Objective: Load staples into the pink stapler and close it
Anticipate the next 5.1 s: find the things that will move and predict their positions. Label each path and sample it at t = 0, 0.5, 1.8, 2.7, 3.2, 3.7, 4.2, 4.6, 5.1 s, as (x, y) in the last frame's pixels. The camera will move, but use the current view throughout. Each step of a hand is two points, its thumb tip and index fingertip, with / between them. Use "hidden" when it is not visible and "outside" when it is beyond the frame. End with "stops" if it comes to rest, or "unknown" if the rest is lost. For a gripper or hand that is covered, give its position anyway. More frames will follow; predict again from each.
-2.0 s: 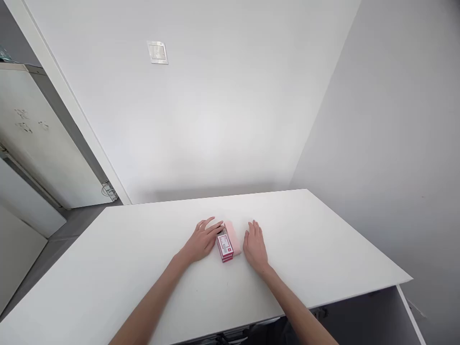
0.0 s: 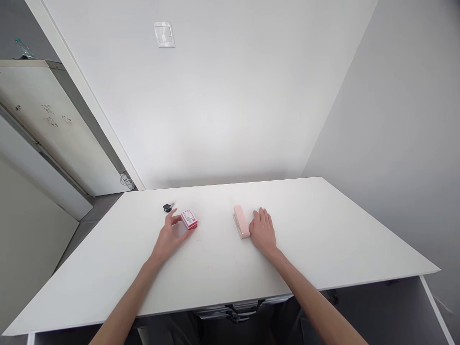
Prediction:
red and white staple box: (189, 218) (173, 217) (180, 214) stops
red and white staple box: (190, 224) (167, 223) stops
red and white staple box: (191, 228) (161, 228) (156, 229) stops
left hand: (192, 229)/(177, 209) (173, 229)/(148, 219) (184, 235)/(185, 225) (234, 228)/(236, 227) (235, 226)/(237, 227) (237, 228)/(238, 227) stops
right hand: (254, 222)/(254, 214) (255, 223)/(255, 215) (248, 220)/(247, 217) (247, 227)/(244, 216) (246, 227)/(244, 222) (245, 226)/(244, 222) (243, 223)/(244, 223) (243, 223)/(242, 224) (241, 223)/(240, 224)

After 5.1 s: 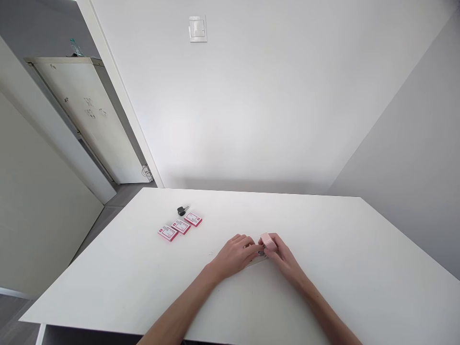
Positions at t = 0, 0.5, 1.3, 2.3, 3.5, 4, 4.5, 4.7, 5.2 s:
pink stapler: (267, 243) (264, 245) (265, 247) (264, 251) (262, 251) (260, 248) (253, 243) (239, 231) (218, 212)
left hand: (256, 253)/(262, 251) (256, 253)/(256, 254) (255, 254)/(256, 257) (245, 235)/(243, 239) (232, 242)/(229, 242) (233, 241)/(230, 242) (228, 240)/(227, 240) (218, 235)/(218, 235) (218, 235)/(216, 234)
right hand: (266, 247)/(263, 246) (262, 248)/(261, 246) (262, 249)/(261, 250) (264, 252)/(262, 251) (264, 256)/(262, 251) (262, 256)/(259, 249) (256, 251)/(251, 237) (243, 239)/(241, 225) (220, 223)/(225, 206)

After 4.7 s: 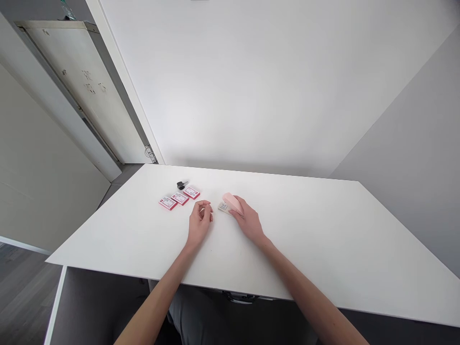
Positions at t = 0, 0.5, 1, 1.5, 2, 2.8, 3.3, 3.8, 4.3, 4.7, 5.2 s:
pink stapler: (231, 203) (212, 186) stops
red and white staple box: (168, 203) (168, 203) (168, 203) (168, 203) (168, 203) (213, 239) (227, 251) (238, 258) (233, 254) (234, 258) (236, 258)
small strip of metal staples: (211, 212) (211, 211) (213, 207) (213, 207) (229, 219) (252, 257) (253, 257) (253, 262) (252, 264) (253, 268) (256, 257)
left hand: (210, 205)/(210, 205) (210, 204)/(209, 204) (213, 204)/(209, 202) (212, 203)/(208, 201) (198, 207)/(197, 205) (219, 249)/(209, 228) (230, 266)/(231, 239) (237, 265)/(235, 242) (231, 262)/(228, 240) (234, 267)/(230, 244) (237, 268)/(234, 244)
right hand: (233, 209)/(232, 198) (213, 195)/(219, 181) (217, 207)/(214, 203) (213, 210)/(211, 206) (231, 219)/(227, 218) (254, 259)/(250, 258) (255, 257)/(251, 256) (255, 261)/(249, 260) (256, 263)/(250, 263) (256, 267)/(249, 268) (257, 257)/(251, 256)

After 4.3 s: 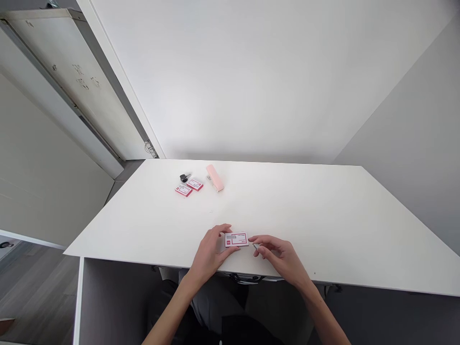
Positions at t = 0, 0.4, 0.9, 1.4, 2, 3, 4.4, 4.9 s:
red and white staple box: (236, 240) (238, 243) (239, 243) (242, 242) (245, 244) (245, 251) (181, 199) (181, 199)
left hand: (235, 246)/(231, 227) (238, 251)/(233, 231) (240, 251)/(237, 230) (229, 238)/(227, 225) (233, 238)/(234, 228) (238, 248)/(243, 233) (170, 207)/(163, 203) (165, 216)/(151, 220)
right hand: (258, 246)/(252, 246) (259, 249)/(252, 251) (259, 240)/(254, 240) (257, 242)/(254, 239) (240, 244)/(235, 233) (248, 240)/(239, 238) (251, 237)/(246, 240) (284, 233)/(279, 233)

